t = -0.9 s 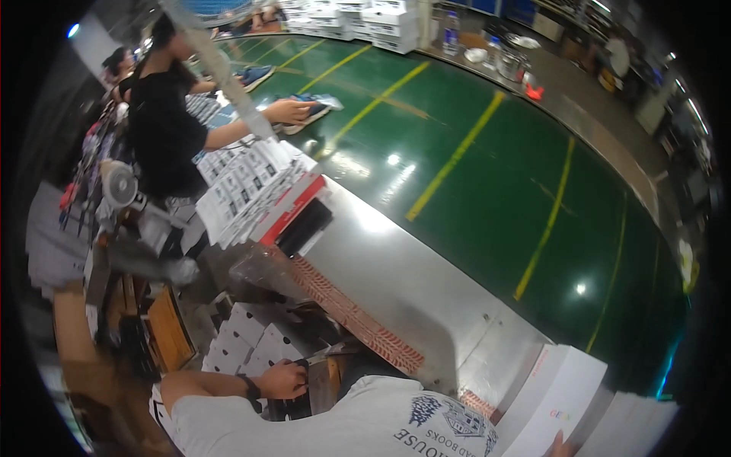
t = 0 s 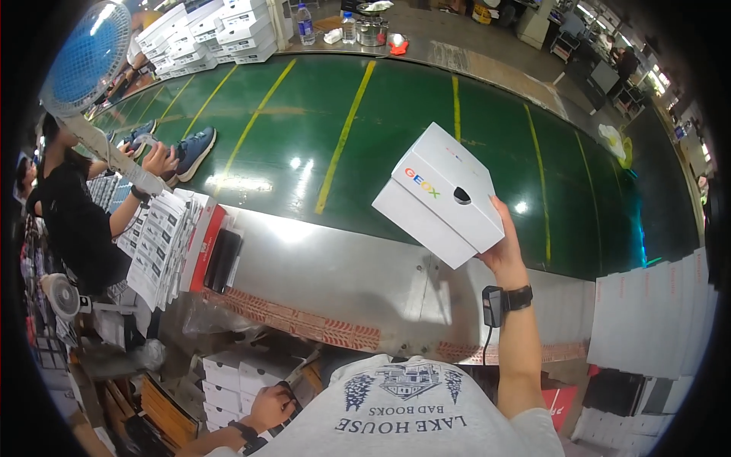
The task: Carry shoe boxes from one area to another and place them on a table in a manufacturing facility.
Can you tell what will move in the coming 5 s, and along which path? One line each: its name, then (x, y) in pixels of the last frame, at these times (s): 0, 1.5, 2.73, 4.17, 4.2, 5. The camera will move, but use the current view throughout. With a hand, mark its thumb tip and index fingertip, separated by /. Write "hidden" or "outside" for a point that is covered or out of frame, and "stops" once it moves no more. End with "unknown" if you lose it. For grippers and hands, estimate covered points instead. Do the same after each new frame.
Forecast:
white GEOX shoe box: (440, 195) (431, 241) (413, 227) (435, 263) (435, 263) (461, 324)
left hand: (293, 405)/(289, 405) (294, 329)/(291, 326) (295, 291)/(282, 275) (326, 444)/(299, 440) (326, 448)/(299, 444) outside
right hand: (498, 196)/(475, 194) (477, 263)/(471, 253) (443, 247)/(454, 225) (463, 276)/(459, 260) (463, 276)/(459, 261) (414, 367)/(401, 350)

